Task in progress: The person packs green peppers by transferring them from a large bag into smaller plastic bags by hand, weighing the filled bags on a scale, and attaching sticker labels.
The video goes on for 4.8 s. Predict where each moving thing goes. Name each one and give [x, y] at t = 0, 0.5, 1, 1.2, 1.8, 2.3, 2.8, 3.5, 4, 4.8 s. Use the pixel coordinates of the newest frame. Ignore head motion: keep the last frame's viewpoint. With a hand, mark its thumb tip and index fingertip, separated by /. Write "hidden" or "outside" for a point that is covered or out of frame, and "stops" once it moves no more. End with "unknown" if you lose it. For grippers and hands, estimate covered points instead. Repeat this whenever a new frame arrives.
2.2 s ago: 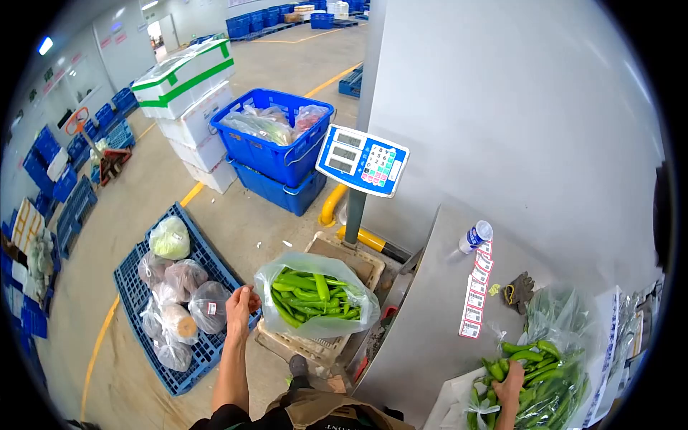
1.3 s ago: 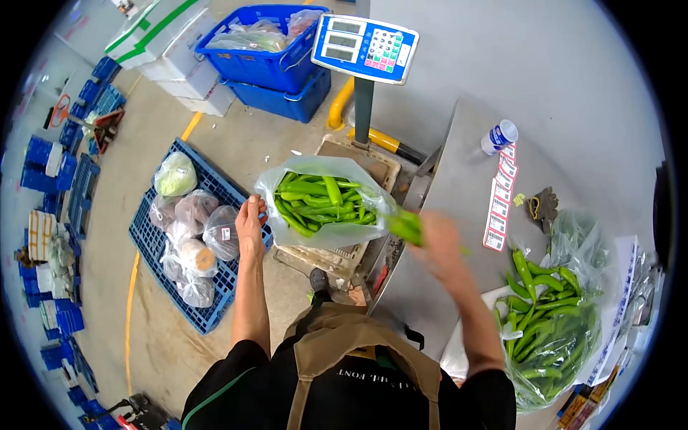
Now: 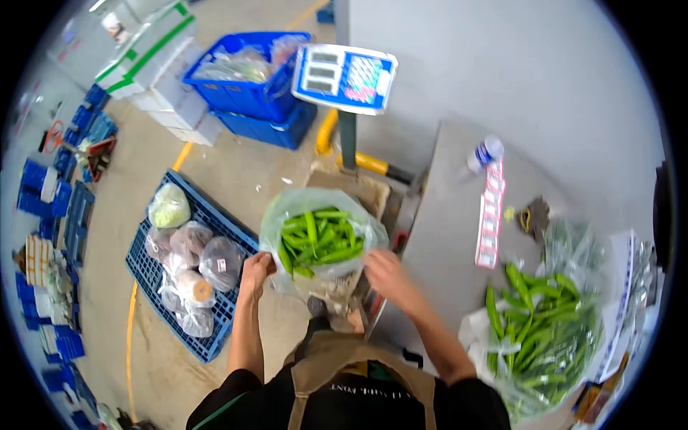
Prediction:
clear bag filled with green peppers: [320, 239] [331, 234] [340, 230] [340, 225] [324, 213] [316, 225] [319, 228] [340, 225] [321, 229] [318, 232]
left hand: [268, 255]/[275, 256] [243, 232]/[253, 216] [250, 223]/[260, 208] [299, 234]/[302, 219] [316, 238]/[318, 249] [273, 223]/[268, 227] [271, 231]/[270, 230] [296, 229]/[298, 226] [285, 213]/[286, 209] [486, 237]/[484, 244]
right hand: [372, 271]/[366, 260] [398, 244]/[396, 240] [403, 230]/[404, 228] [352, 247]/[347, 248] [310, 239]/[301, 233] [328, 240]/[329, 245] [347, 231]/[345, 234] [309, 224]/[309, 229] [356, 274]/[357, 266] [499, 258]/[504, 249]

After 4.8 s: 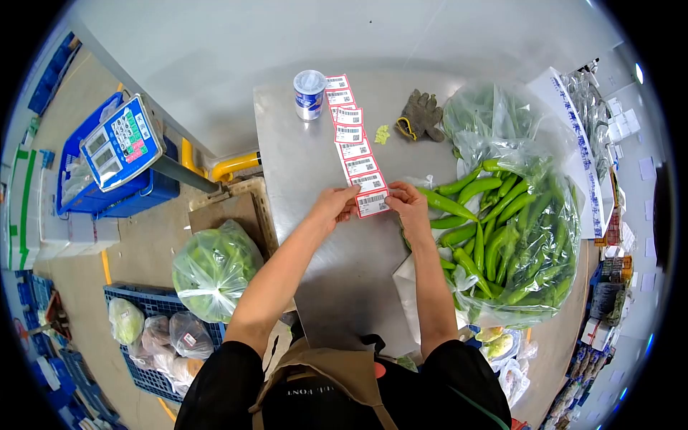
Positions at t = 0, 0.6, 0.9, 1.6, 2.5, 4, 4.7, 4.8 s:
clear bag filled with green peppers: [217, 272] [217, 272] [217, 272] [214, 282] [216, 281] [187, 308] [134, 361] [137, 358]
single barcode sticker: [373, 203] [371, 209] [399, 227] [228, 247] [227, 235] [193, 285] hidden hidden
left hand: [358, 188]/[360, 195] [362, 188]/[364, 194] [358, 182]/[361, 194] [219, 305]/[199, 293] [220, 309]/[196, 299] [158, 334]/[160, 331] [115, 378]/[118, 377] [123, 378]/[125, 376]
right hand: [388, 199]/[389, 185] [386, 206]/[386, 199] [409, 225]/[409, 223] [227, 253]/[217, 240] [228, 243]/[228, 238] [177, 298]/[188, 289] [188, 347]/[190, 339] [202, 347]/[205, 339]

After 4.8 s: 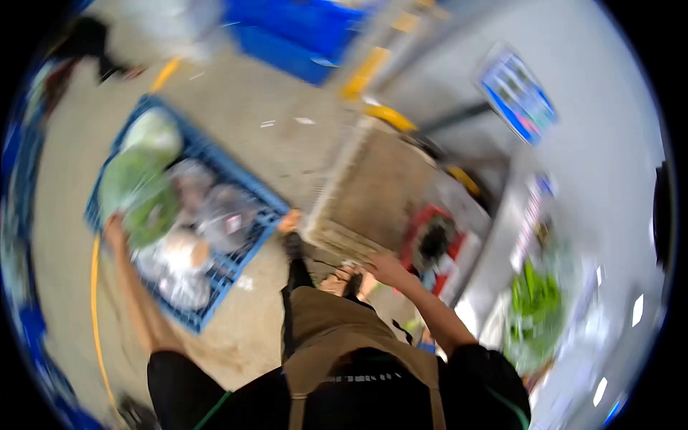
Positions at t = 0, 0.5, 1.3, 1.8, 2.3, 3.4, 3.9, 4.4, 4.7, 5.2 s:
clear bag filled with green peppers: [138, 197] [143, 220] stops
translucent plastic bag: [460, 204] [460, 204] [460, 204] [468, 201] [485, 224] [540, 351] [557, 317] [545, 324] [552, 324] [557, 323]
left hand: [119, 217]/[123, 215] [236, 215]/[240, 206] [450, 236]/[448, 229] [473, 215]/[471, 214] [448, 243]/[455, 238] [553, 384]/[567, 365] [539, 350]/[542, 334] [537, 343]/[531, 346] [544, 340]/[541, 343] [550, 345]/[548, 342]
right hand: [364, 267]/[366, 259] [380, 301]/[380, 293] [476, 301]/[481, 291] [477, 294]/[483, 284] [484, 299]/[489, 290] [536, 320]/[546, 313] [514, 309]/[521, 294] [530, 287]/[537, 277] [523, 288]/[532, 275] [533, 293]/[540, 281]

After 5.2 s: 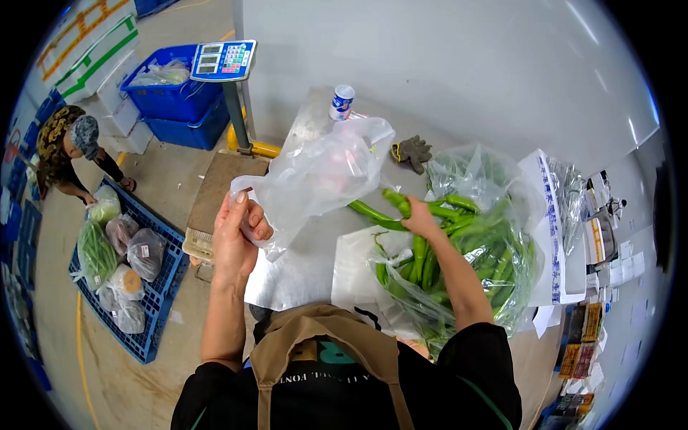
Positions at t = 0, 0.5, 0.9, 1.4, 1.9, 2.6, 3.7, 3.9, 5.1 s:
translucent plastic bag: [320, 181] [322, 174] [299, 167] [301, 194] [280, 202] [265, 201] [286, 200] [283, 203] [270, 196]
bunch of three green peppers: [398, 211] [485, 148] [327, 157] [285, 224] stops
handful of green peppers: hidden hidden hidden hidden [397, 190] [452, 142] [284, 232] [284, 232] hidden
handful of green peppers: hidden hidden hidden hidden hidden hidden [406, 253] [405, 249] [461, 146]
left hand: [243, 194]/[251, 195] [265, 174]/[282, 174] [246, 189]/[270, 187] [190, 202]/[213, 237] [160, 217]/[185, 244] [177, 211]/[202, 255] [176, 216]/[209, 257] [175, 215]/[206, 259] [189, 205]/[218, 251]
right hand: [402, 219]/[406, 199] [472, 137]/[516, 119] [319, 148]/[337, 125] [402, 178]/[387, 163] [381, 193]/[380, 181] [439, 151]/[437, 139] [419, 270]/[394, 248] [413, 267]/[390, 242] [444, 168]/[447, 131]

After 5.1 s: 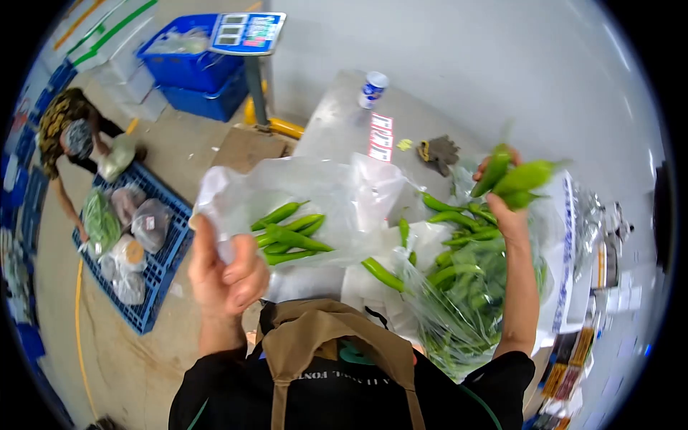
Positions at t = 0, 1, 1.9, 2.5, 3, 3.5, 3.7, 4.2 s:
translucent plastic bag: [296, 215] [323, 222] [319, 235] [289, 229] [281, 227] [256, 236] [270, 239] [268, 251]
handful of green peppers: [512, 178] [304, 236] hidden hidden hidden hidden hidden hidden
handful of green peppers: [446, 209] [450, 211] [293, 212] [297, 207] hidden hidden hidden hidden
pair of long green peppers: hidden hidden [459, 238] [443, 223] [482, 155] [289, 265] [272, 269] [257, 286]
left hand: [195, 219]/[231, 279] [190, 222]/[236, 276] [204, 238]/[257, 225] [153, 246]/[202, 192] [171, 235]/[228, 181] [168, 252]/[208, 196] [155, 265]/[194, 202] [157, 287]/[202, 216]
right hand: [487, 196]/[496, 154] [444, 218]/[441, 202] [294, 238]/[295, 196] [429, 234]/[447, 216] [495, 157]/[515, 142] [313, 270]/[303, 253] [324, 280]/[316, 271] [324, 245]/[327, 239]

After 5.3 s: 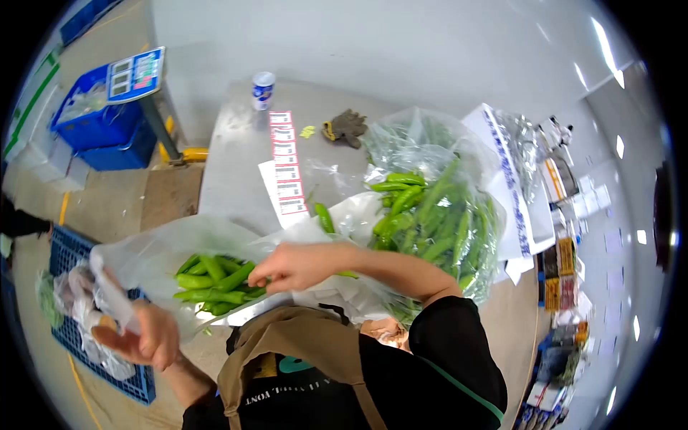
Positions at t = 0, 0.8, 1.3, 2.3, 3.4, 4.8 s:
translucent plastic bag: [199, 271] [242, 253] [241, 244] [142, 328] [249, 271] [228, 259]
handful of green peppers: [400, 185] [392, 193] [381, 197] [391, 165] [213, 278] hidden
long green pepper: hidden hidden hidden hidden [416, 202] [356, 174]
left hand: [96, 330]/[107, 261] [128, 292]/[152, 229] [138, 285]/[160, 226] [127, 324]/[132, 258] [137, 340]/[158, 252] [117, 305]/[139, 237]
right hand: [274, 291]/[257, 286] [401, 202]/[384, 184] [392, 207]/[386, 187] [393, 179]/[386, 163] [210, 290]/[210, 268] [351, 161]/[342, 144]

